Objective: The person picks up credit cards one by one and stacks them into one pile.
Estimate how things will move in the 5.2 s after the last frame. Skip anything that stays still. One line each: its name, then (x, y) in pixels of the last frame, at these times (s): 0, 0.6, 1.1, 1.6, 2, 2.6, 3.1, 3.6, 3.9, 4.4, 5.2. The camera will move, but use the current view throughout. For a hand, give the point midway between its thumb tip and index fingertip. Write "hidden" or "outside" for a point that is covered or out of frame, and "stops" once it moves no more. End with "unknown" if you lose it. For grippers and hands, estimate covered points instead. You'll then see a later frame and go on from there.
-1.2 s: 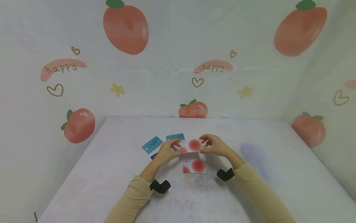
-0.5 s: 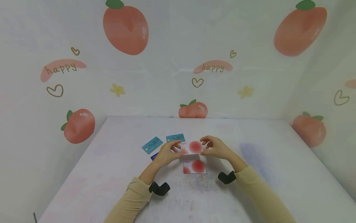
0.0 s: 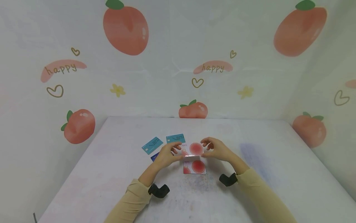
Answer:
white card with red circles: (192, 149) (194, 152) (194, 153) (194, 154) (194, 156) (194, 158) (195, 160) (194, 162) (195, 163) stops
left hand: (182, 151) (182, 153) (182, 154) (183, 156) (183, 157) (184, 159) (183, 162) (184, 163) (184, 164) (184, 165) (184, 167)
right hand: (200, 151) (200, 153) (201, 154) (202, 156) (202, 157) (202, 159) (203, 161) (203, 163) (203, 164) (203, 165) (203, 167)

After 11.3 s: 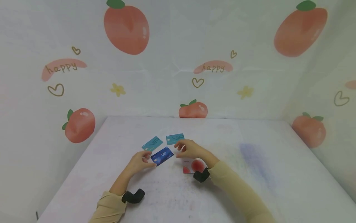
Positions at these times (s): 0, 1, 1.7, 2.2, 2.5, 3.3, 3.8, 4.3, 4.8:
dark blue VIP card: (162, 156) (161, 156) (161, 156) (162, 155) (162, 154) (167, 150) (171, 149) (175, 150) (179, 151)
left hand: (151, 161) (151, 162) (151, 162) (152, 161) (152, 160) (156, 154) (160, 152) (164, 153) (168, 154)
right hand: (173, 153) (166, 152) (166, 153) (166, 153) (166, 152) (172, 149) (177, 149) (181, 150) (185, 151)

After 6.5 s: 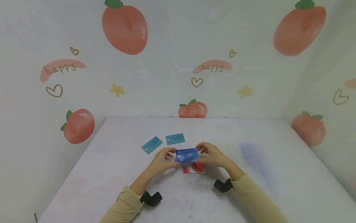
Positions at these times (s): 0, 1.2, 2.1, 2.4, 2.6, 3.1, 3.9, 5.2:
dark blue VIP card: (187, 155) (191, 159) (193, 163) (193, 164) stops
left hand: (176, 158) (180, 161) (182, 164) (183, 165) stops
right hand: (194, 156) (198, 160) (200, 163) (201, 164) (201, 165) (202, 167) stops

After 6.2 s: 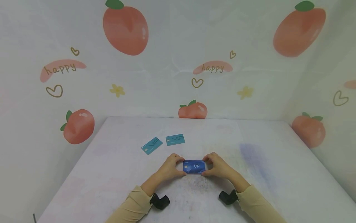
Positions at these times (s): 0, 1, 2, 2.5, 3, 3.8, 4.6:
left hand: (184, 169) (183, 169) (183, 167) (178, 161) (172, 154) (165, 146) (166, 142)
right hand: (202, 169) (202, 170) (202, 167) (199, 160) (194, 152) (187, 144) (182, 139)

